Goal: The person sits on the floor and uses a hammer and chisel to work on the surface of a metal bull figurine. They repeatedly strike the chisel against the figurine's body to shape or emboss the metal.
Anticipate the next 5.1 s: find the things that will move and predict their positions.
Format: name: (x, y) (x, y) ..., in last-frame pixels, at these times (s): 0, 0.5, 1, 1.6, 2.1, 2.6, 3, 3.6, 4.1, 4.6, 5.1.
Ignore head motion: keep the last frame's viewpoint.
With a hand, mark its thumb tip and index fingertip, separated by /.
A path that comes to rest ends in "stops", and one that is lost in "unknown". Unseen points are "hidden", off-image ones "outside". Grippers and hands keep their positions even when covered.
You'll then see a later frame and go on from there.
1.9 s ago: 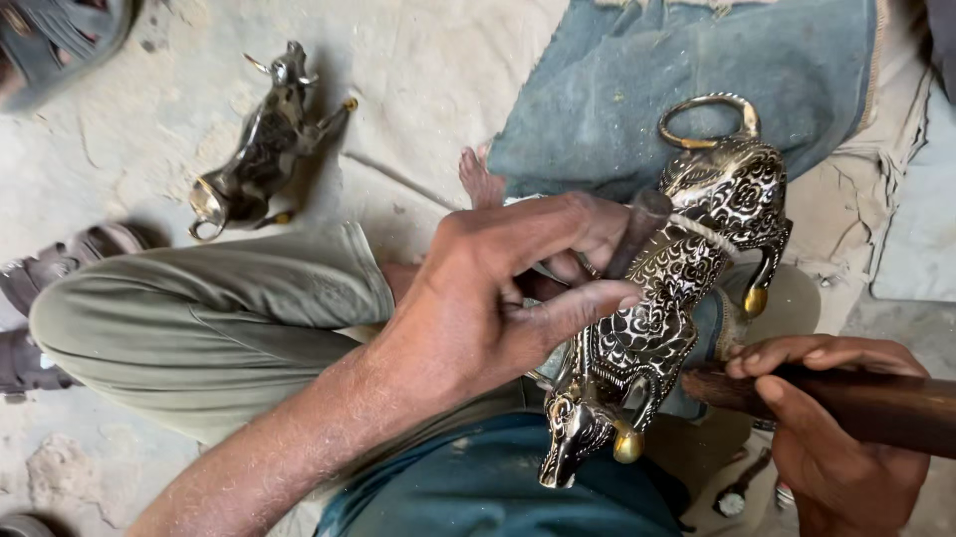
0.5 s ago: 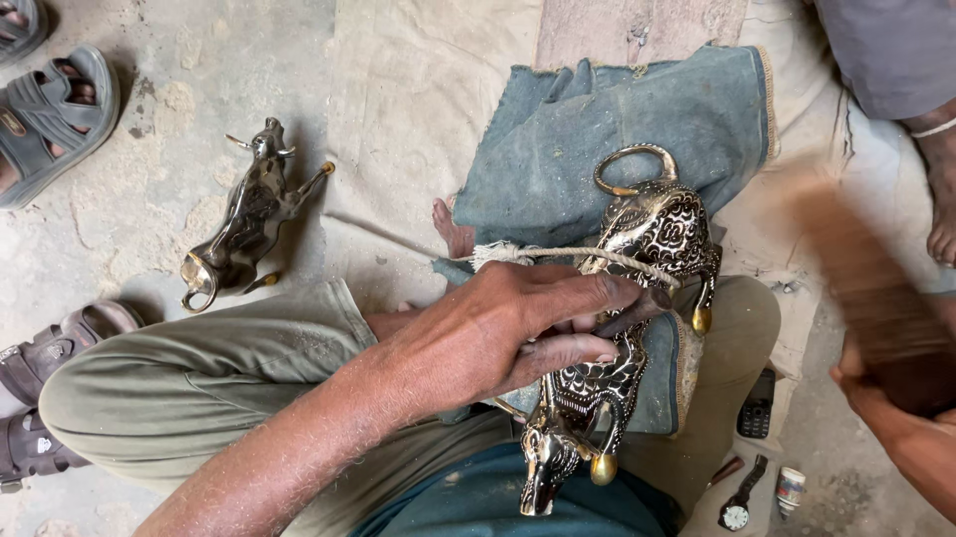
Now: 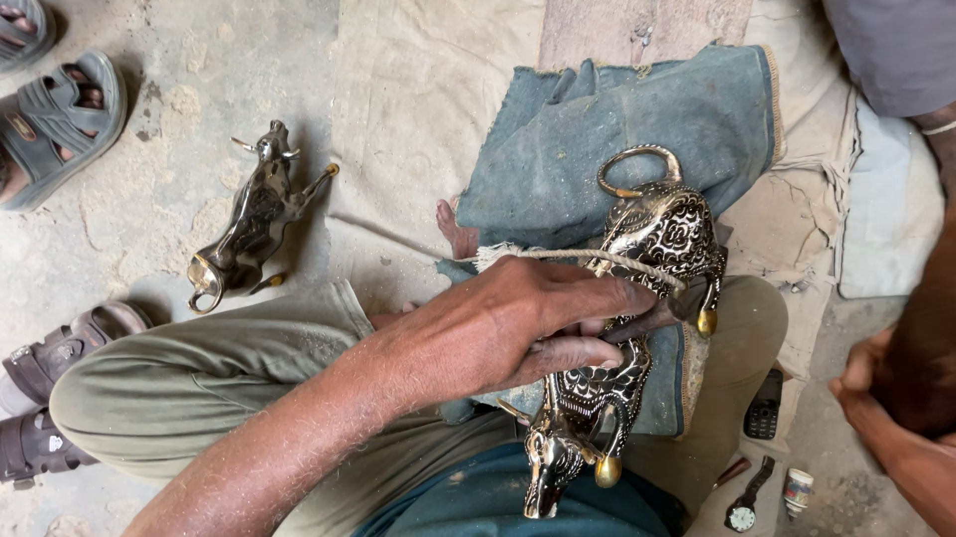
wooden mallet stick: (926, 336) (818, 359) (849, 343) (833, 370) (847, 436) (887, 450) (819, 381) outside (853, 366) (850, 361) (922, 292)
metal chisel: (651, 318) (648, 328) (650, 330) (650, 336) (658, 324) (681, 356) (682, 355) (679, 347) (606, 300) (637, 333) (660, 332)
left hand: (616, 374)/(650, 301) (622, 370)/(660, 313) (618, 369)/(672, 306) (617, 370)/(676, 308) (633, 373)/(660, 306) (635, 388)/(670, 341) (648, 392)/(688, 340) (651, 381)/(695, 336) (600, 352)/(593, 308) (629, 376)/(631, 338) (637, 378)/(656, 325)
right hand: (839, 386)/(851, 360) (833, 398)/(839, 386) (834, 400)/(836, 392) (832, 411)/(856, 383) (804, 394)/(817, 381) (826, 430)/(855, 417) (815, 427)/(846, 395) (899, 421)/(942, 404) (827, 365)/(827, 327) (829, 418)/(842, 389) (870, 399)/(879, 397)

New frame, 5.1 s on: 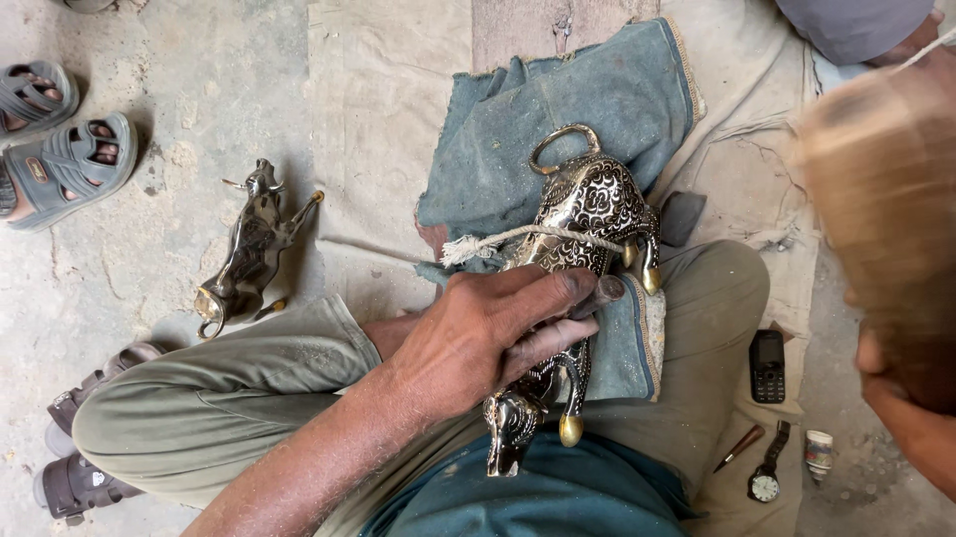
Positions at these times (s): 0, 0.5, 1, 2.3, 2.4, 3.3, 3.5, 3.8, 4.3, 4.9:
wooden mallet stick: (893, 239) (819, 286) (772, 316) outside (791, 321) (777, 343) (890, 357) (872, 294) (815, 236) (764, 250)
metal chisel: (597, 295) (604, 294) (602, 297) (617, 310) (619, 310) (623, 321) (633, 320) (595, 279) (594, 274) (592, 269)
left hand: (585, 343)/(592, 289) (587, 338)/(594, 287) (589, 335)/(607, 281) (592, 339)/(618, 292) (595, 335)/(621, 292) (607, 352)/(628, 301) (607, 357)/(638, 303) (597, 320)/(587, 271) (588, 320)/(569, 282) (588, 314)/(579, 270)
right hand: (865, 354)/(875, 351) (847, 364)/(850, 337) (861, 365)/(842, 323) (896, 384)/(901, 356) (897, 387)/(880, 347) (823, 374)/(850, 356) (800, 388)/(822, 375) (784, 374)/(802, 338) (850, 349)/(845, 330) (833, 309)/(819, 275)

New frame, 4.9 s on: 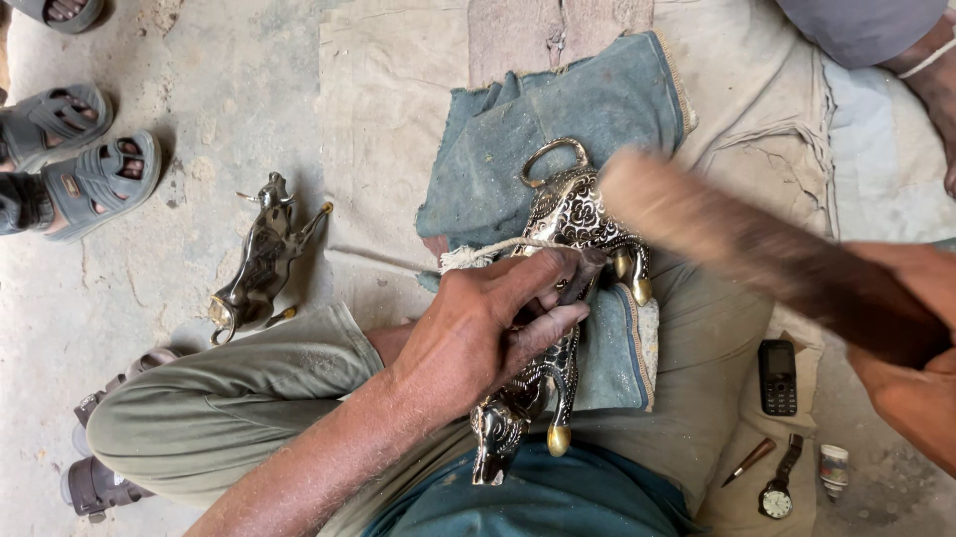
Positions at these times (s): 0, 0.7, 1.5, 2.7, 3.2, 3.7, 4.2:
wooden mallet stick: (769, 257) (843, 231) (779, 296) (897, 260) (842, 324) (832, 283) (771, 127)
metal chisel: (581, 276) (587, 283) (594, 298) (519, 285) (362, 312) (527, 270) (528, 276)
left hand: (578, 321)/(568, 277) (578, 325)/(589, 267) (578, 331)/(591, 281) (534, 326)/(524, 298) (359, 333)/(354, 311) (545, 315)/(532, 300) (557, 308)/(513, 312)
right hand: (841, 318)/(827, 283) (842, 346)/(829, 318) (849, 352)/(845, 334) (793, 359)/(822, 318) (698, 343)/(745, 327) (700, 334)/(725, 301) (801, 272)/(808, 247)

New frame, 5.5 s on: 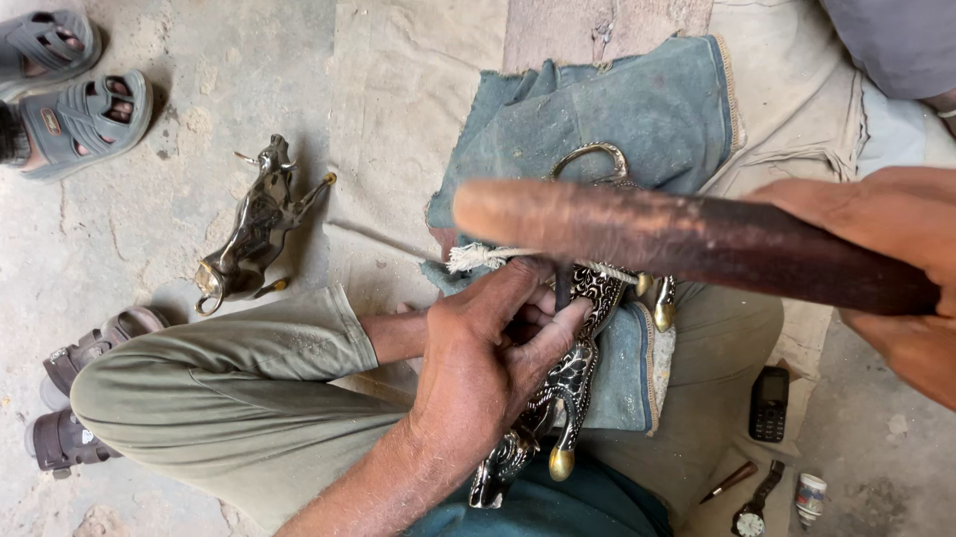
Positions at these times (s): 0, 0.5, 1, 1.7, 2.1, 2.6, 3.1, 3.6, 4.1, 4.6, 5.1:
wooden mallet stick: (695, 242) (684, 228) (686, 214) (936, 339) (862, 117) (862, 126) (923, 174) (848, 315) (832, 304) (850, 355) (916, 337)
metal chisel: (563, 283) (565, 277) (570, 278) (557, 277) (562, 281) (581, 265) (483, 247) (463, 257) (583, 210) (597, 284) (561, 295)
left hand: (582, 315)/(552, 290) (579, 320)/(557, 278) (579, 325)/(559, 285) (585, 321)/(553, 302) (580, 324)/(552, 312) (595, 318)/(580, 276) (518, 291)/(503, 262) (487, 303)/(488, 269) (574, 262)/(593, 209) (582, 333)/(610, 277) (559, 338)/(573, 286)
right hand: (771, 250)/(729, 211) (762, 245)/(730, 206) (789, 251)/(746, 226) (835, 231)/(836, 195) (821, 255)/(815, 199) (776, 226)/(772, 191) (802, 267)/(825, 241) (668, 317)/(708, 313) (734, 362)/(758, 328) (772, 383)/(819, 329) (798, 441)/(836, 402)

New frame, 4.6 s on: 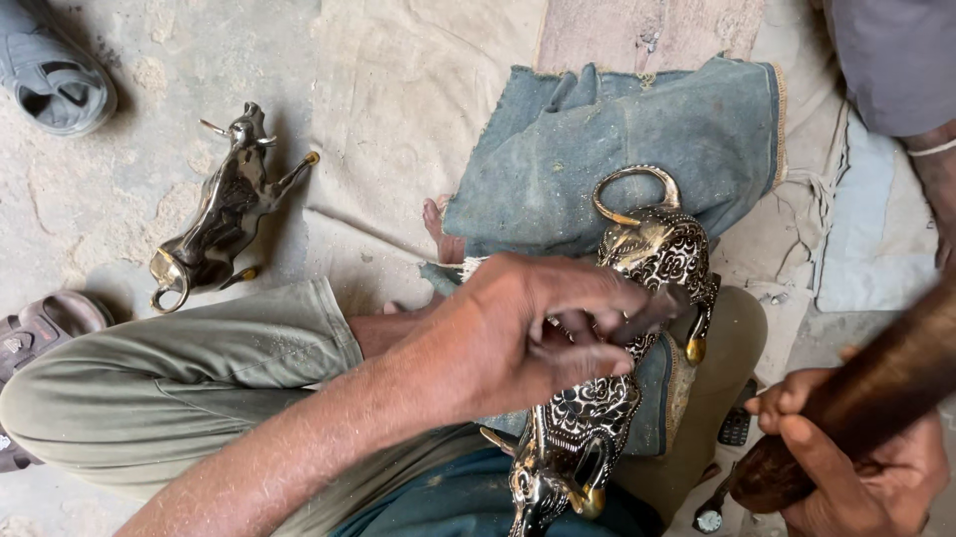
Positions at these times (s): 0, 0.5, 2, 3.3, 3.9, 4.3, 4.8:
wooden mallet stick: (866, 395) (903, 371) (680, 298) (850, 212) (687, 318) (874, 305) (699, 347)
metal chisel: (642, 318) (607, 329) (570, 338) (599, 334) (675, 406) (577, 382) (585, 392)
left hand: (625, 369)/(657, 311) (603, 375)/(620, 320) (580, 377)/(561, 319) (589, 390)/(594, 318) (643, 441)/(662, 381) (596, 427)/(575, 393) (593, 423)/(587, 392)
right hand: (788, 416)/(835, 366) (785, 459)/(823, 425) (789, 323)/(746, 255) (796, 338)/(792, 279) (767, 406)/(768, 350) (764, 429)/(786, 422) (803, 432)/(793, 411)

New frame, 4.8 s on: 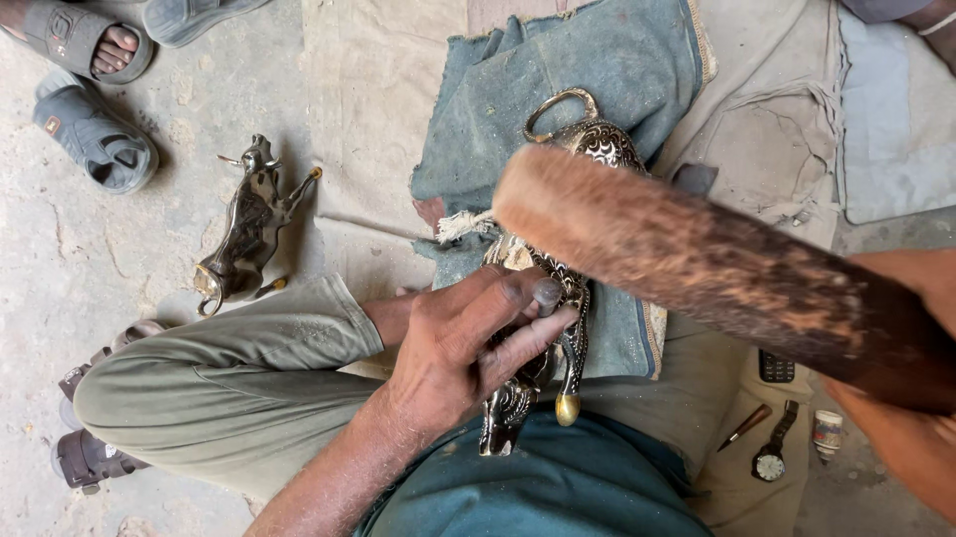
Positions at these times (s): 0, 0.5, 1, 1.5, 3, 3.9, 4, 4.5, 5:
wooden mallet stick: (717, 276) (685, 308) (663, 286) (660, 250) (604, 285) (851, 363) (813, 348) (870, 414) (888, 449)
metal chisel: (544, 298) (545, 304) (547, 309) (561, 297) hidden (660, 330) (657, 334) stops
left hand: (559, 328)/(543, 296) (559, 326)/(551, 283) (561, 329)/(552, 289) (565, 334)/(561, 290) (542, 322)/(518, 303) (598, 307)/(687, 317) (590, 302)/(691, 321) (608, 343)/(679, 323) (590, 322)/(674, 319)
right hand: (844, 341)/(833, 323) (776, 343)/(775, 292) (763, 341)/(768, 285) (746, 319)/(749, 301) (718, 299)/(744, 257) (720, 406)/(748, 379) (720, 421)/(751, 389) (748, 434)/(775, 416) (805, 422)/(844, 403)

